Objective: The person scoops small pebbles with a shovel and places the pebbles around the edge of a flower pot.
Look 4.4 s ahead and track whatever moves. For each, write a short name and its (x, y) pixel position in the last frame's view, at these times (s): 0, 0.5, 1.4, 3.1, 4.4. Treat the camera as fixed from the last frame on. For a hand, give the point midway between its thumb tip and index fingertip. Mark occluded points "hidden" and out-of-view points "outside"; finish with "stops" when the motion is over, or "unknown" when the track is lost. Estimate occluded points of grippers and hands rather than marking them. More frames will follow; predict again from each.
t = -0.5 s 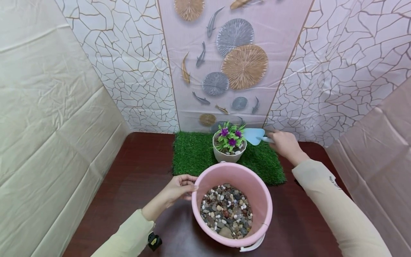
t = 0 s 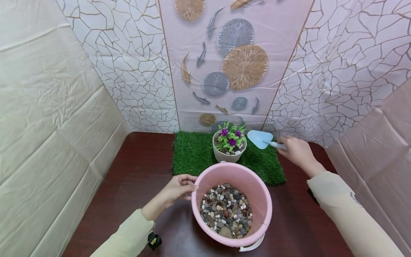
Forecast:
light blue hand shovel: (265, 141) (273, 143) (245, 167) (232, 193) (224, 202)
right hand: (281, 146) (290, 149) (265, 171) (250, 189) (241, 200)

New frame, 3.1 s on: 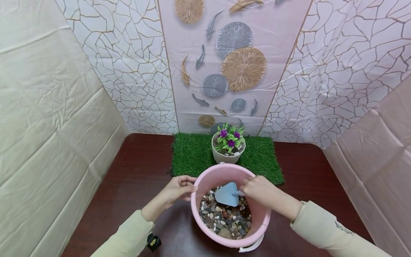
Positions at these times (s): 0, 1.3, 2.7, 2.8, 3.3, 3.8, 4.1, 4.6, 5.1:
light blue hand shovel: (231, 194) (223, 203) (225, 196) (226, 195) (231, 190) (239, 180) (245, 176) (255, 166) (265, 158)
right hand: (249, 190) (240, 201) (244, 194) (245, 193) (251, 188) (259, 180) (264, 176) (274, 168) (281, 160)

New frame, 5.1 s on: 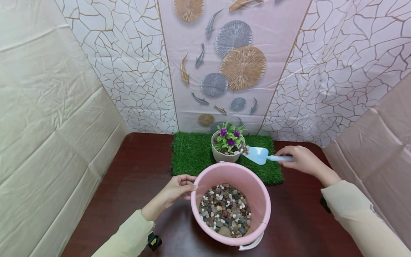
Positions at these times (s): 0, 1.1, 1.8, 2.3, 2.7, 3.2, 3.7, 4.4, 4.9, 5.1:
light blue hand shovel: (265, 156) (262, 145) (259, 138) (259, 140) (262, 146) (265, 153) (263, 155) (251, 163) (240, 180) (236, 186)
right hand: (281, 159) (276, 148) (273, 140) (273, 142) (278, 149) (282, 158) (281, 159) (270, 166) (261, 181) (258, 186)

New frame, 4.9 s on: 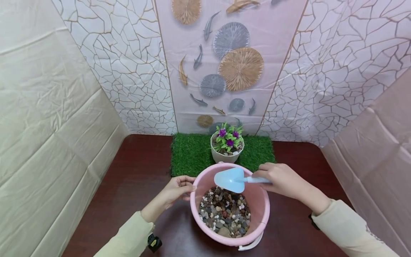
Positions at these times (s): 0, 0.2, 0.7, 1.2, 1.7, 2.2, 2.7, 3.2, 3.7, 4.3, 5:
light blue hand shovel: (239, 180) (235, 186) (235, 196) (233, 198) (227, 201) (221, 199) (221, 198) (225, 192) (231, 186) (240, 177) (250, 169)
right hand: (260, 181) (257, 186) (250, 193) (245, 195) (241, 196) (238, 198) (239, 195) (245, 190) (251, 184) (259, 177) (269, 170)

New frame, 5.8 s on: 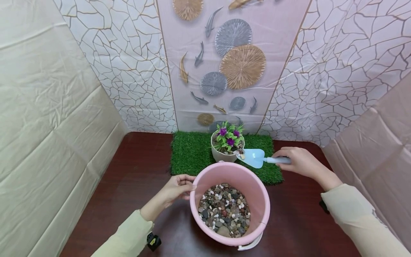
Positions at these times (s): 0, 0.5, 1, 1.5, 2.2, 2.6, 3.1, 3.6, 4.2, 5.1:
light blue hand shovel: (261, 158) (264, 154) (261, 148) (255, 141) (256, 139) (260, 141) (267, 142) (272, 143) (259, 149) (242, 174)
right hand: (278, 162) (279, 156) (276, 150) (268, 143) (270, 141) (274, 145) (281, 146) (287, 149) (275, 155) (261, 177)

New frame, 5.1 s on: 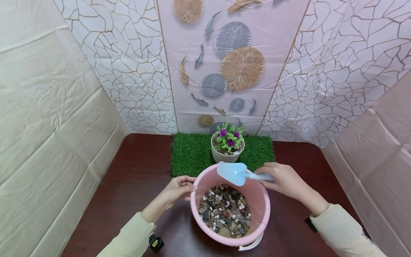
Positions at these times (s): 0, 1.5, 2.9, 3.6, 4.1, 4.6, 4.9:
light blue hand shovel: (242, 175) (240, 189) (232, 197) (232, 196) (231, 195) (231, 194) (222, 196)
right hand: (261, 177) (254, 185) (248, 194) (246, 194) (245, 193) (244, 192) (239, 193)

